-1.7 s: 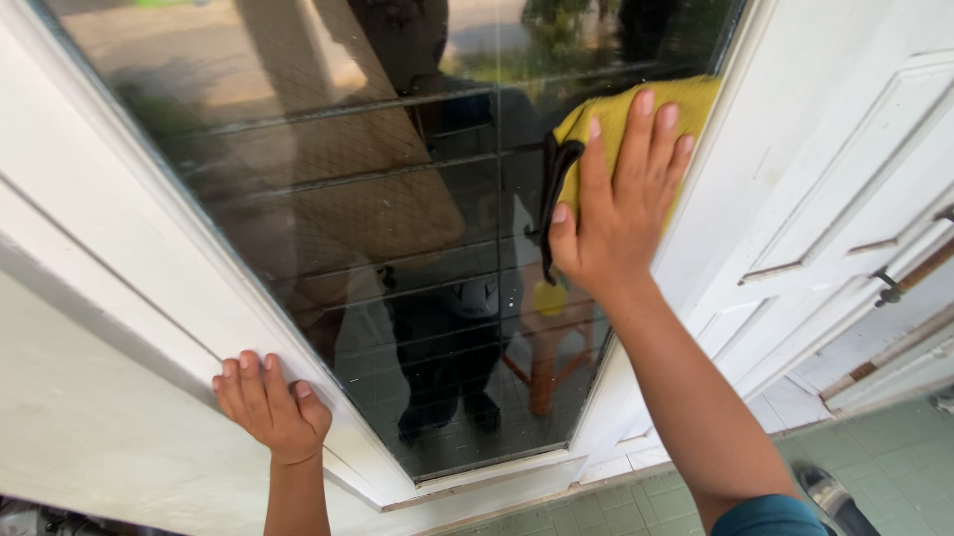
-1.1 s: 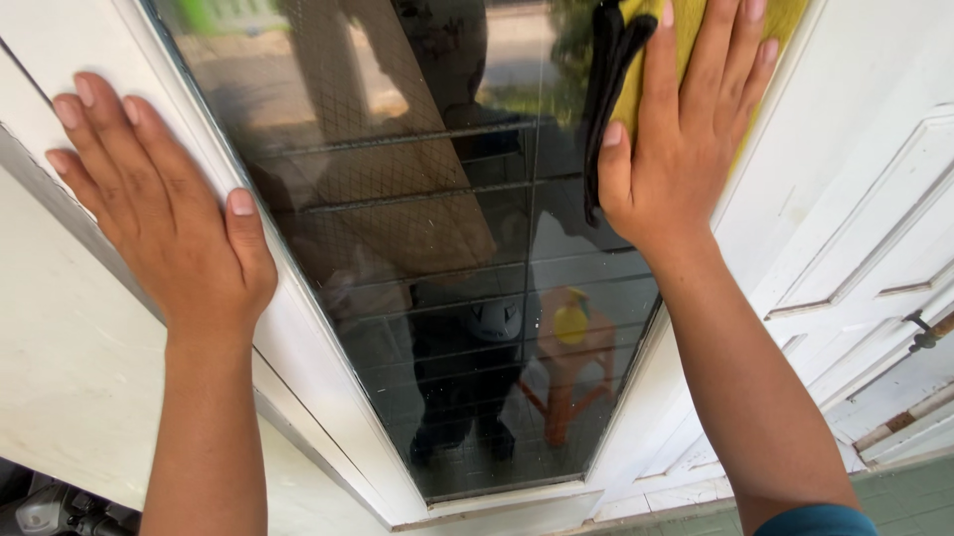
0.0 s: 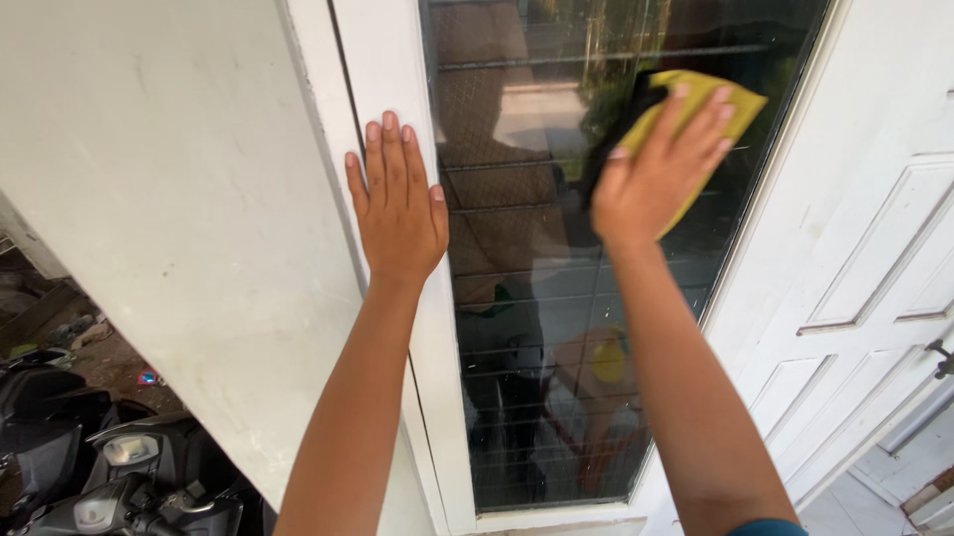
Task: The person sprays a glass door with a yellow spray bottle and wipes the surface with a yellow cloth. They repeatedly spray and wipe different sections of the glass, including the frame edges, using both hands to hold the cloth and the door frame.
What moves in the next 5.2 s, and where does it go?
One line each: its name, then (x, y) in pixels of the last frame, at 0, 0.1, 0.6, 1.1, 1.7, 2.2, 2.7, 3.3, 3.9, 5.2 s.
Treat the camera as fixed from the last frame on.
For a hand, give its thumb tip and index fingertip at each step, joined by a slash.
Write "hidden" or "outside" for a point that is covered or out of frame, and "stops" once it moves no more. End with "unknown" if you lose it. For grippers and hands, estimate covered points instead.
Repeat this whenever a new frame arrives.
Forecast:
yellow cloth with black edging: (674, 141) (607, 165) (513, 140) (498, 129) (499, 171) (499, 74) (499, 138) (498, 202) (509, 256) (504, 317)
left hand: (427, 181)/(404, 128) (425, 185)/(405, 133) (425, 197)/(412, 148) (421, 199)/(413, 151) (422, 203)/(413, 154) (419, 205)/(413, 153) (418, 207)/(415, 156) (422, 220)/(412, 171) (440, 248)/(427, 206) (449, 327)/(434, 297)
right hand: (626, 141)/(681, 88) (565, 175)/(600, 117) (468, 158)/(473, 93) (455, 145)/(455, 82) (456, 176)/(455, 125) (449, 79)/(444, 3) unknown

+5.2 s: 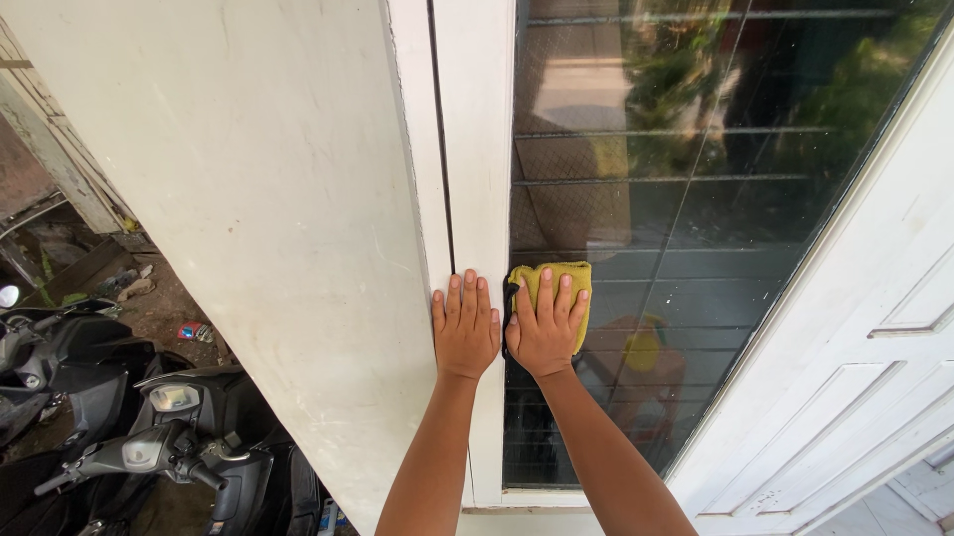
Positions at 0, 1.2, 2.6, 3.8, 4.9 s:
yellow cloth with black edging: (549, 304) (548, 360) (553, 357) (546, 390) (662, 386)
left hand: (492, 310)/(480, 278) (490, 311)/(478, 279) (485, 328)/(472, 302) (489, 394)/(481, 366) (485, 397)/(472, 368)
right hand: (517, 312)/(523, 279) (526, 385)/(515, 361) (539, 389)/(512, 364) (527, 408)/(527, 384) (628, 394)/(648, 394)

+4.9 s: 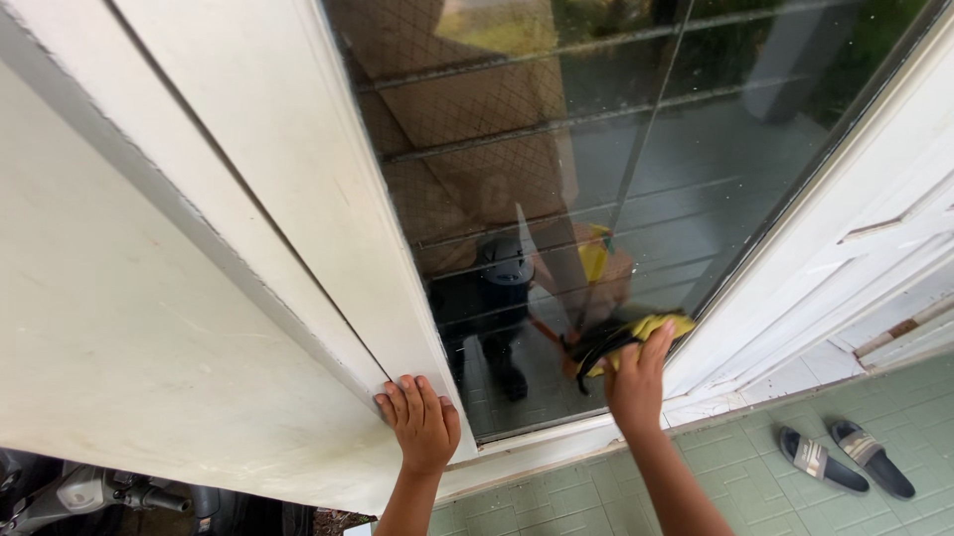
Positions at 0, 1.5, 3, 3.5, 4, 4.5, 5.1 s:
yellow cloth with black edging: (634, 341) (489, 357) (483, 335) (483, 367) (604, 304) (577, 317) (638, 285)
left hand: (441, 398)/(417, 373) (445, 403)/(423, 378) (438, 405)/(427, 377) (438, 408)/(425, 379) (436, 405)/(422, 378) (438, 411)/(419, 383) (451, 375)/(410, 357)
right hand: (599, 355)/(619, 351) (492, 385)/(466, 359) (469, 380)/(466, 338) (470, 397)/(466, 362) (559, 333)/(592, 297) (530, 351)/(560, 314) (598, 313)/(614, 278)

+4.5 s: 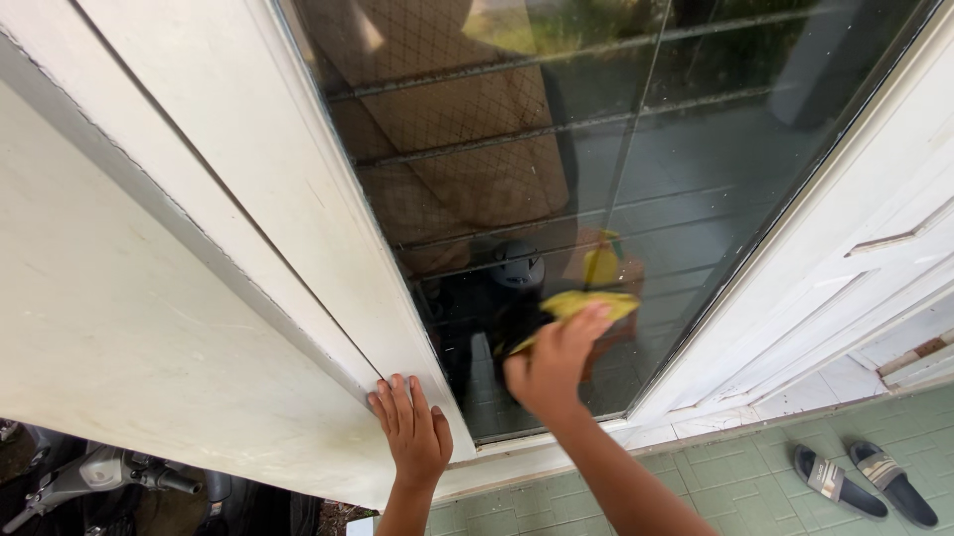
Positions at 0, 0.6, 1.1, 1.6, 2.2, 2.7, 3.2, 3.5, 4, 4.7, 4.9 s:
yellow cloth with black edging: (569, 319) (633, 288) (642, 334) (650, 333) (654, 319) (636, 349) (634, 340) (638, 349) (646, 336) (649, 335) (636, 355)
left hand: (432, 407)/(413, 379) (443, 372)/(401, 353) (441, 368)/(398, 358) stops
right hand: (522, 351)/(552, 316) (592, 316)/(608, 281) (612, 354)/(626, 328) (618, 352)/(634, 327) (617, 337)/(636, 307) (605, 368)/(620, 347) (597, 356)/(633, 337) (610, 367)/(631, 345) (621, 350)/(672, 317) (626, 358)/(683, 317) (614, 380)/(664, 341)

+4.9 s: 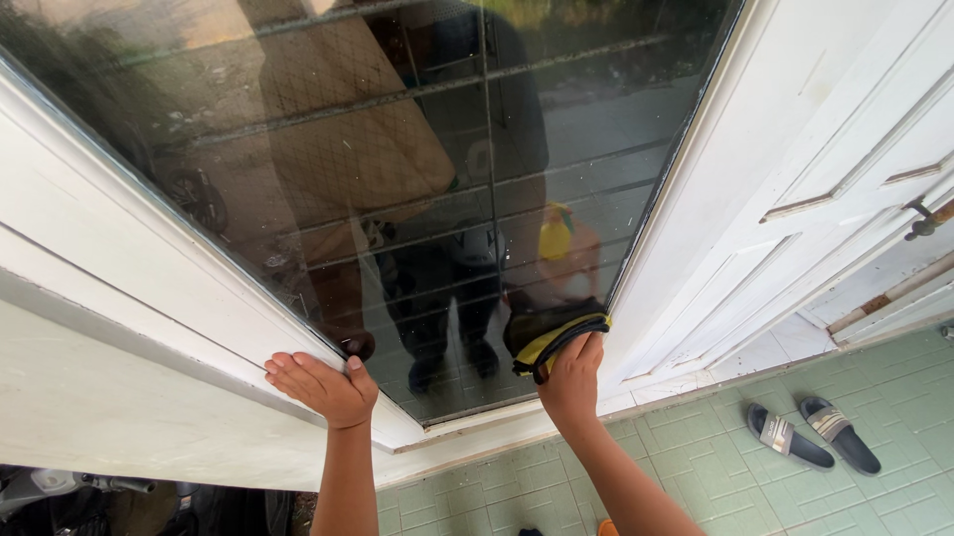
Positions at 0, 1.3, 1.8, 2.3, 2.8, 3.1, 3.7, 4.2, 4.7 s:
yellow cloth with black edging: (560, 338) (566, 303) (556, 336) (560, 328) (553, 329) (490, 334) (575, 321) (476, 331) (568, 324)
right hand: (541, 364)/(587, 323) (543, 327)/(605, 277) (542, 361)/(587, 317) (544, 353)/(587, 310) (527, 348)/(568, 308) (487, 361)/(466, 336) (546, 349)/(567, 314) (475, 358)/(452, 331) (544, 341)/(552, 319)

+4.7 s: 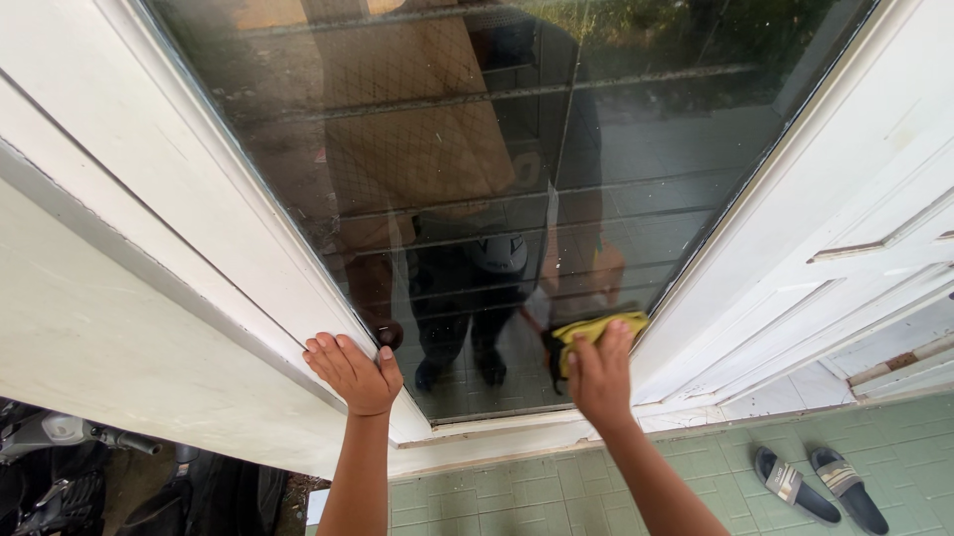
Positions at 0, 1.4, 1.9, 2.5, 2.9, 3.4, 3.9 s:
yellow cloth with black edging: (596, 338) (560, 299) (536, 357) (557, 303) (464, 353) (453, 316) (448, 341)
left hand: (383, 349)/(338, 337) (381, 349)/(336, 338) (385, 350)/(342, 340) (384, 355)/(345, 338) (386, 356)/(364, 332) (389, 363)/(376, 337) (386, 368)/(384, 341)
right hand: (570, 353)/(581, 331) (526, 313)/(539, 285) (529, 378)/(520, 352) (517, 319)/(534, 291) (455, 375)/(438, 349) (429, 337)/(430, 309) (426, 362)/(424, 333)

